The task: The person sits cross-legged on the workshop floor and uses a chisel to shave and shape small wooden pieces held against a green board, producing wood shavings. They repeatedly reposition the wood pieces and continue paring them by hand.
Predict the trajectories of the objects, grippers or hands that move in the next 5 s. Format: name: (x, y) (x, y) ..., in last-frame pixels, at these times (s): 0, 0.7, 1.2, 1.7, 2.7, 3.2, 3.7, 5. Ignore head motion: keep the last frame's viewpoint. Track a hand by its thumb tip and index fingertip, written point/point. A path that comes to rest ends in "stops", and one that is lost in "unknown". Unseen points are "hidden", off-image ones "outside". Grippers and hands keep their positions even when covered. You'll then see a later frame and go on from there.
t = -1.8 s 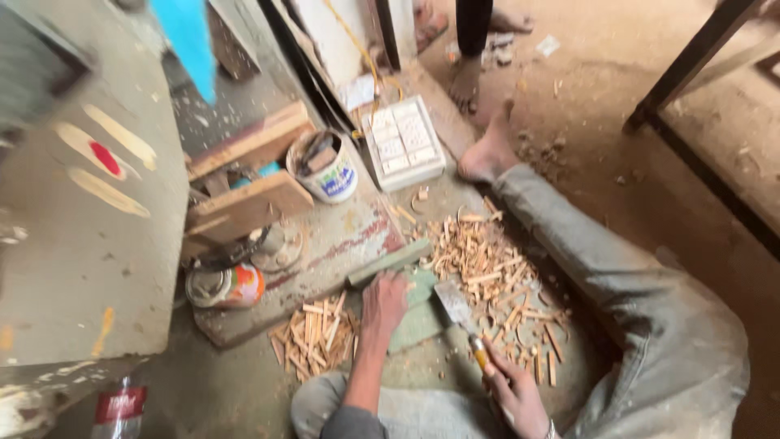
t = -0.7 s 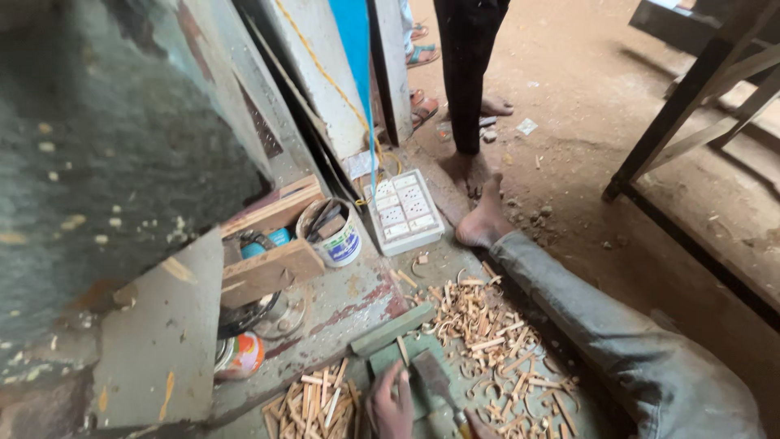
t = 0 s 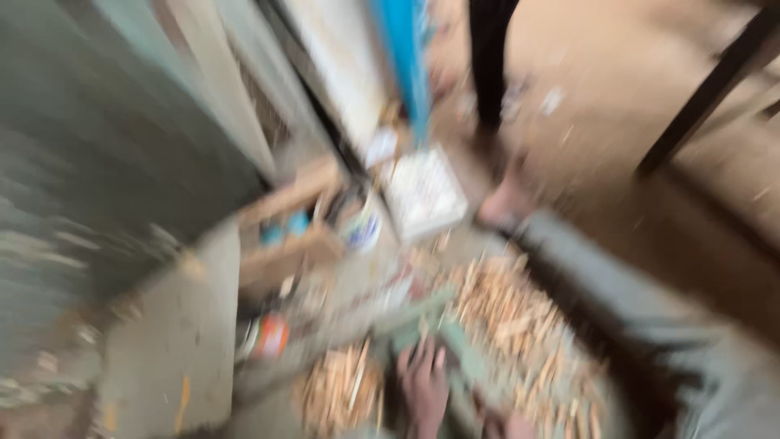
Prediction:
wide chisel with orange handle: (469, 388) (467, 400) (457, 383) (465, 371) (510, 386) (506, 388) (484, 413) hidden
long thin wooden stick with white tip: hidden hidden (512, 310) (512, 310) (512, 310) (512, 310) (512, 310) outside
left hand: (440, 353)/(430, 338) (439, 363)/(429, 345) (434, 350)/(424, 331) (415, 346)/(412, 327) (414, 334)/(407, 326) (421, 343)/(415, 326) (413, 353)/(409, 343) unknown
right hand: (472, 302)/(465, 287) (485, 435)/(479, 396) (470, 415)/(465, 383) (482, 400)/(477, 369) (505, 247)/(494, 229) (506, 140)/(490, 138) outside/(493, 405) outside

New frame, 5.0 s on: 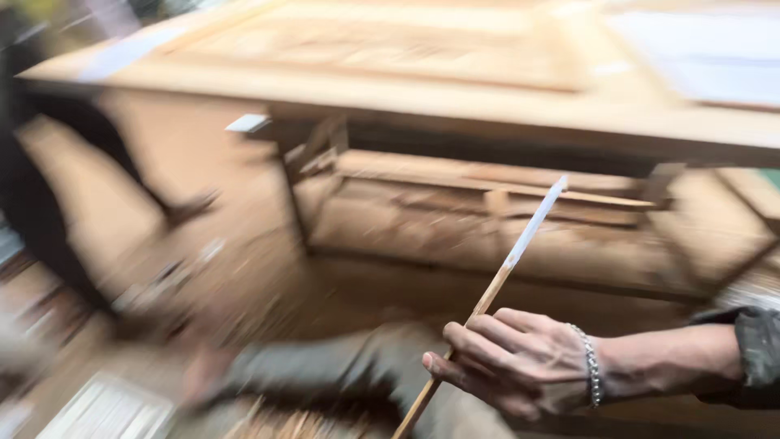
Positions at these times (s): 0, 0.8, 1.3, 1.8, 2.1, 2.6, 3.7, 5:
long thin wooden stick with white tip: (485, 302) (540, 324) (546, 395) hidden hidden hidden hidden hidden
right hand: (486, 384)/(437, 353) (605, 377)/(601, 358) (540, 402)/(524, 390) outside outside outside outside outside

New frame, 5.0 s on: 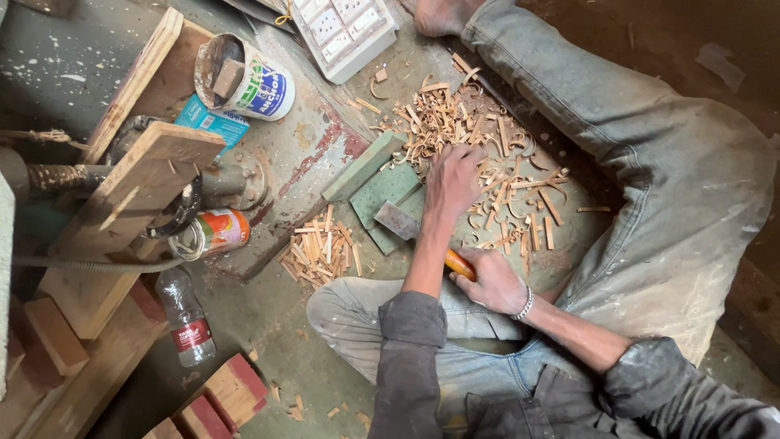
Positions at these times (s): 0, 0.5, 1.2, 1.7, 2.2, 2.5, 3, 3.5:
wide chisel with orange handle: (429, 245) (435, 243) (461, 210) (459, 212) (438, 229) (430, 234) stops
small wooden strip: hidden (466, 137) (382, 174) (383, 185) stops
left hand: (471, 169)/(482, 153) (471, 150)/(469, 130) (380, 172)/(374, 170) (377, 176)/(374, 179) (382, 205)/(380, 197) (393, 208)/(387, 195) (399, 208)/(392, 195) (404, 207)/(394, 194)
right hand: (456, 278)/(455, 257) (456, 275)/(454, 249) (477, 248)/(483, 223) (477, 249)/(481, 225) (471, 262)/(467, 227) (462, 264)/(456, 230) (449, 254)/(440, 227) (449, 253)/(454, 249)

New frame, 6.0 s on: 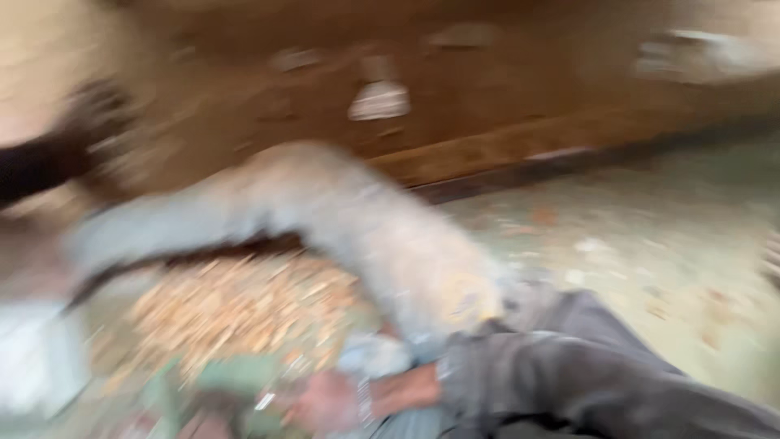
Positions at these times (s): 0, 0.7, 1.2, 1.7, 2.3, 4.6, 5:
wide chisel with orange handle: (262, 402) (276, 380) (285, 368) (280, 378) (260, 372) (259, 384) (266, 369)
small wooden strip: hidden (215, 386) (211, 390) (211, 387) (197, 390) outside outside
left hand: (212, 405)/(201, 398) (207, 394)/(210, 387) (243, 403)/(228, 394) (248, 385)/(241, 376) (227, 373)/(207, 380) outside outside
right hand: (290, 408)/(274, 398) (309, 386)/(285, 375) (319, 369)/(308, 359) (309, 382)/(287, 371) (286, 379)/(270, 371) outside (108, 348)/(35, 305)

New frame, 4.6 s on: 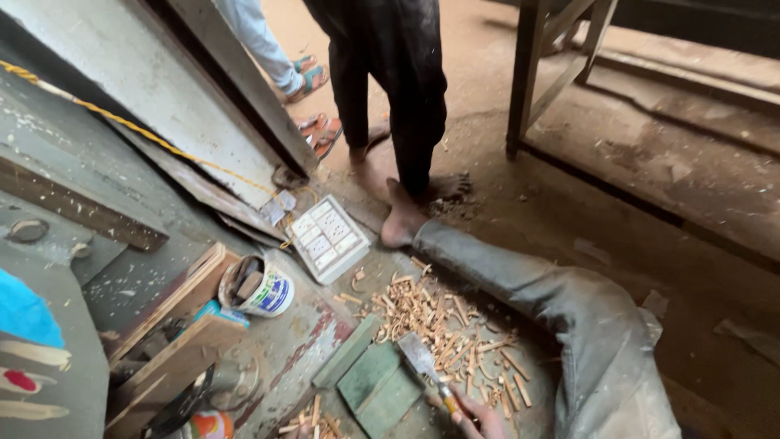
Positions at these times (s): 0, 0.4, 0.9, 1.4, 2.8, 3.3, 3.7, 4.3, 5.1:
wide chisel with orange handle: (439, 387) (441, 386) (439, 389) (441, 390) (495, 325) (547, 301) (543, 306) stops
small wooden strip: hidden hidden hidden hidden hidden hidden (439, 352) (449, 367) (402, 383)
left hand: (305, 407)/(313, 413) (297, 404)/(308, 412) (301, 411)/(309, 407) outside/(289, 438) (436, 400)/(430, 396) (468, 371)/(465, 369) (445, 360)/(432, 351) (451, 375)/(442, 370) (408, 394)/(400, 388)
right hand: (367, 232)/(350, 200) (404, 282)/(404, 237) (453, 416)/(451, 386) (453, 416)/(451, 387) (508, 355)/(500, 327) (547, 342)/(544, 311) (542, 340)/(539, 316) stops

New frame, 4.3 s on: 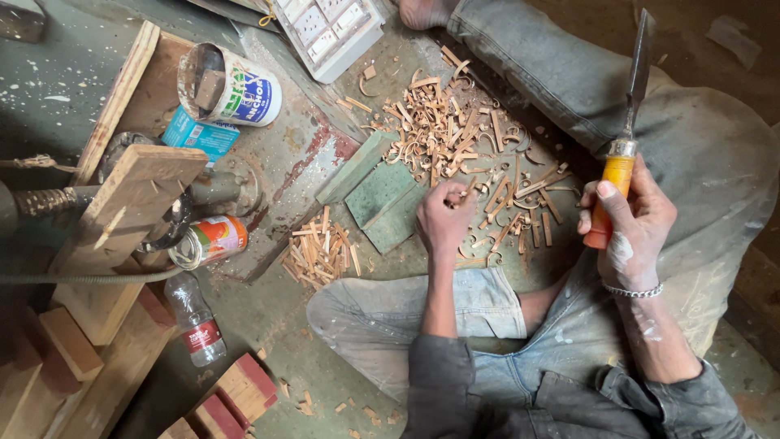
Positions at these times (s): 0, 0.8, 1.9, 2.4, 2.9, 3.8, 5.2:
wide chisel with orange handle: (625, 137) (617, 138) (435, 240) (433, 239) (439, 235) (437, 234) (440, 217)
small wooden strip: (469, 189) (414, 200) (381, 182) (382, 181) (382, 180) (378, 184) hidden
left hand: (471, 196)/(461, 190) (420, 210)/(412, 203) (401, 216)/(397, 205) (406, 217)/(397, 205) (408, 215)/(399, 202) (411, 223)/(400, 207) (386, 214)/(378, 199)
right hand: (602, 182)/(614, 145) (593, 185)/(609, 144) (450, 268)/(440, 234) (449, 269)/(438, 234) (453, 262)/(444, 232) (456, 261)/(442, 228) (454, 241)/(445, 207)

